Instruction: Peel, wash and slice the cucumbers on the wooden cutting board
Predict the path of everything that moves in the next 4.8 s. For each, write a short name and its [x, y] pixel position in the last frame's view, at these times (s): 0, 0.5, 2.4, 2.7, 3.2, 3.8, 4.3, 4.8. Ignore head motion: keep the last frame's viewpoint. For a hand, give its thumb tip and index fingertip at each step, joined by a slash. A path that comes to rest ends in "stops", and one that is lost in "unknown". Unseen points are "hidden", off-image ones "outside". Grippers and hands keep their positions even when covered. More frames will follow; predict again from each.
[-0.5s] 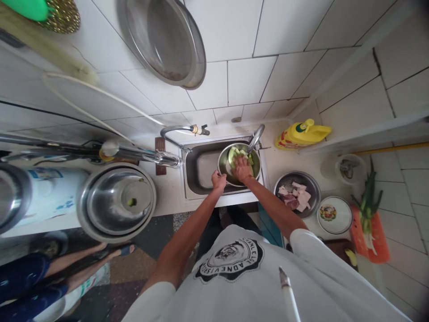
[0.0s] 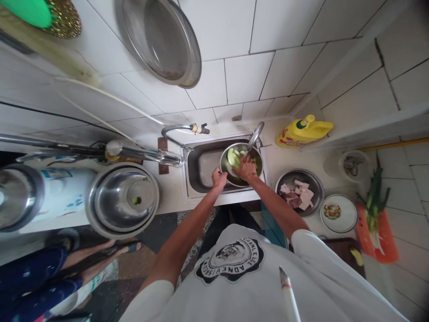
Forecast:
peeled cucumbers: [239, 160] [245, 171] [235, 166] [234, 164] [234, 160] [236, 165] stops
left hand: [227, 174]/[222, 174] [225, 170]/[220, 169] [227, 168]/[222, 167] [226, 167]/[221, 167] [227, 168]/[223, 165] [226, 170]/[221, 169] [225, 172]/[220, 172] unknown
right hand: [235, 166]/[242, 155] [236, 163]/[239, 157] [240, 155]/[246, 151] [241, 155]/[247, 152] [246, 161]/[243, 157] [243, 160]/[246, 154] [241, 162]/[247, 158] [235, 165]/[243, 152]

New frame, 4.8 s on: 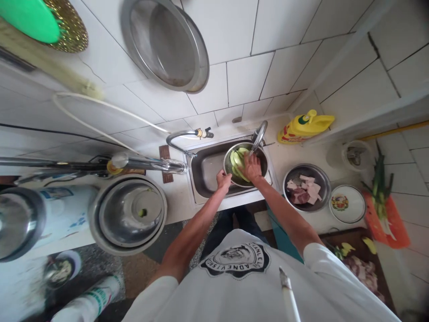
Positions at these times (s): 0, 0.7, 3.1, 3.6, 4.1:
small steel bowl: [241, 167] [237, 169] [244, 170] [250, 174] [250, 174]
peeled cucumbers: [240, 165] [232, 170] [246, 170] [253, 177] [253, 177]
right hand: [239, 166]/[245, 153] [245, 173]/[244, 166] [246, 177]/[247, 175] [303, 203]/[303, 202] [306, 203]/[307, 203]

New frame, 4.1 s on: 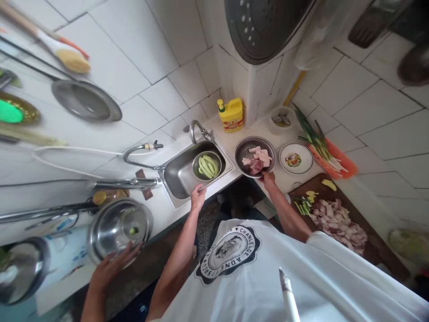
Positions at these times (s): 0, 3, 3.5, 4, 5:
wide steel basin with pork: [255, 157] [205, 190] [226, 179] [238, 175] [245, 173]
large red piece of meat: [256, 166] [284, 160] [296, 160] stops
small pink piece of meat: hidden [214, 196] [231, 187] [241, 179] [263, 171]
left hand: [206, 187]/[204, 184] [208, 206]/[205, 204] [223, 195]/[218, 194] [230, 191]/[227, 190] [237, 187]/[233, 185]
right hand: [260, 170]/[263, 170] [284, 157]/[282, 156] [257, 172]/[254, 168] [241, 184]/[240, 177] [265, 172]/[263, 167]

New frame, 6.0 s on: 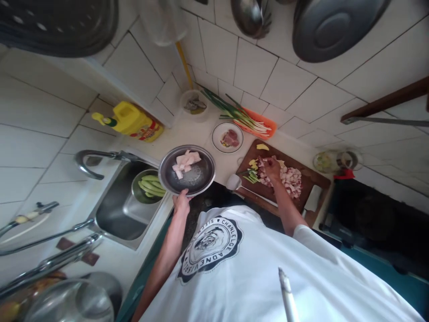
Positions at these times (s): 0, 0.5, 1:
wide steel basin with pork: [187, 171] [198, 168] [201, 170]
left hand: [189, 188]/[184, 187] [193, 187]/[190, 186] [201, 188]/[197, 186]
right hand: [266, 159]/[265, 160] [222, 161]/[220, 153] [187, 173]/[186, 159]

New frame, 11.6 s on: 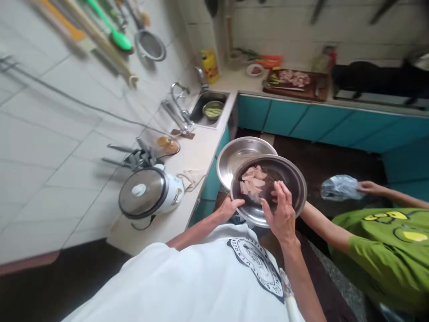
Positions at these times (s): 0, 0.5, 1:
right hand: [265, 201]/[276, 182] [229, 180]/[224, 171] [221, 160]/[221, 158]

